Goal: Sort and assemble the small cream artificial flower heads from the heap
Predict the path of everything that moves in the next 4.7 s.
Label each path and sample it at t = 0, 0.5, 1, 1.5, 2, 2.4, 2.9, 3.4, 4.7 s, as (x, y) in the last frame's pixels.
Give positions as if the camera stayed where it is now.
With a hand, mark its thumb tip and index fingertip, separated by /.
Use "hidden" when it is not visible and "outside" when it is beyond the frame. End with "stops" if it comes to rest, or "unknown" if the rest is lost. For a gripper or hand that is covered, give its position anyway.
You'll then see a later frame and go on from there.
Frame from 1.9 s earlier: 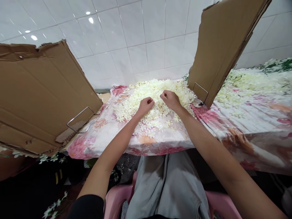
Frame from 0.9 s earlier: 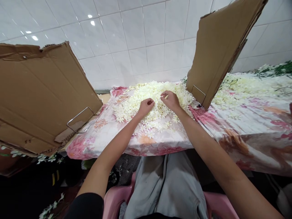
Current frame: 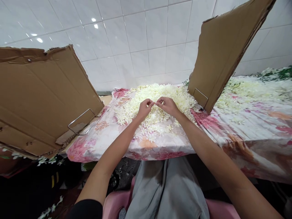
small cream artificial flower head: (154, 103) (157, 101) (157, 104) (156, 106) (163, 97) (156, 101) (155, 103) (159, 101) hidden
left hand: (156, 101)/(153, 105) (159, 101)/(155, 106) (161, 104)/(154, 108) (161, 106)/(153, 109) (161, 107)/(153, 106) (158, 101)/(156, 103) (158, 103)/(150, 108) (159, 104)/(153, 105) (147, 106)/(143, 103)
right hand: (155, 103)/(157, 103) (155, 101)/(157, 101) (155, 102)/(158, 103) (153, 106)/(157, 108) (161, 95)/(163, 97) (154, 102)/(157, 104) (154, 103)/(157, 105) (157, 100)/(159, 99) (161, 102)/(162, 94)

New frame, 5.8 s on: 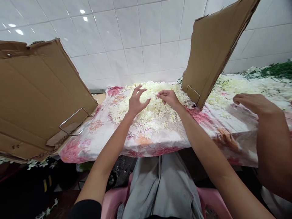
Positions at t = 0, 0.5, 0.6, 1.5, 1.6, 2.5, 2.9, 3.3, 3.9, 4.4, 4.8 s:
small cream artificial flower head: (157, 95) (154, 99) (154, 100) (152, 99) stops
left hand: (150, 98)/(147, 90) (143, 101)/(149, 100) (142, 99)/(148, 99) (154, 101)/(152, 99) (153, 101)/(152, 99) (151, 100)/(153, 95) (150, 100)/(154, 93) (150, 101)/(154, 98) (152, 99)/(149, 104) (153, 99)/(152, 93) (152, 100)/(153, 95)
right hand: (154, 95)/(157, 96) (151, 99)/(155, 99) (152, 98)/(155, 99) (152, 99)/(153, 99) (152, 100)/(153, 99) (151, 99)/(153, 102) (152, 99)/(154, 102) (150, 102)/(154, 103) (152, 99)/(153, 100) stops

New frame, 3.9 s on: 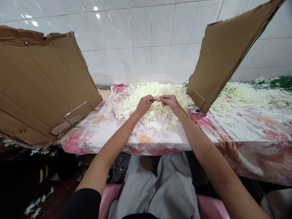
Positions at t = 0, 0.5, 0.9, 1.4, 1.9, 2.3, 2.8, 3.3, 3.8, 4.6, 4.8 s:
left hand: (157, 99)/(154, 104) (158, 99)/(157, 93) (157, 100)/(158, 95) (158, 100)/(158, 95) (157, 101)/(155, 100) (155, 100)/(155, 100) (154, 102)/(154, 102) (155, 101)/(154, 102) (156, 100)/(155, 99) (158, 99)/(158, 96) (158, 98)/(157, 94)

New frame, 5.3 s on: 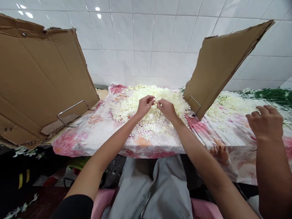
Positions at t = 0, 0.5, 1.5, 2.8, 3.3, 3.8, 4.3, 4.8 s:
left hand: (155, 101)/(155, 99) (158, 101)/(155, 99) (157, 100)/(152, 102) (158, 106)/(153, 103) (157, 103)/(154, 104) (157, 101)/(153, 102) stops

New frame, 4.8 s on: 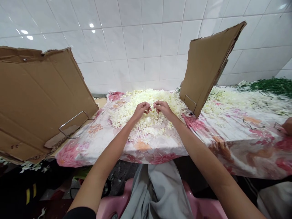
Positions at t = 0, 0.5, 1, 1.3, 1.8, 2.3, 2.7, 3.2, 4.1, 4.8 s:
left hand: (152, 104)/(149, 108) (153, 103)/(150, 108) (152, 103)/(150, 108) (152, 102)/(150, 107) (152, 105)/(150, 110) (152, 108)/(151, 111) (153, 108)/(150, 110) (154, 110)/(150, 111) (151, 105)/(149, 110) (152, 106)/(149, 111)

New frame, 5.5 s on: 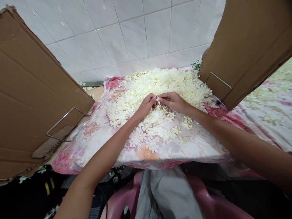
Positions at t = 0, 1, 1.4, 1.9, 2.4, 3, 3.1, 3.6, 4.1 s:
small cream artificial flower head: (158, 99) (165, 96) (165, 91) (160, 98) (158, 99) (160, 99) (160, 99) (162, 100) (160, 98)
left hand: (160, 94)/(155, 101) (160, 95)/(155, 101) (164, 99)/(156, 99) (164, 98)/(158, 103) (163, 98)/(156, 105) (164, 99)/(154, 105) (164, 99)/(155, 105) (163, 98)/(158, 104) (166, 99)/(157, 99)
right hand: (157, 100)/(156, 102) (162, 93)/(165, 94) (163, 89)/(165, 91) (160, 94)/(163, 100) (158, 98)/(162, 100) (159, 99)/(162, 102) (160, 99)/(162, 101) stops

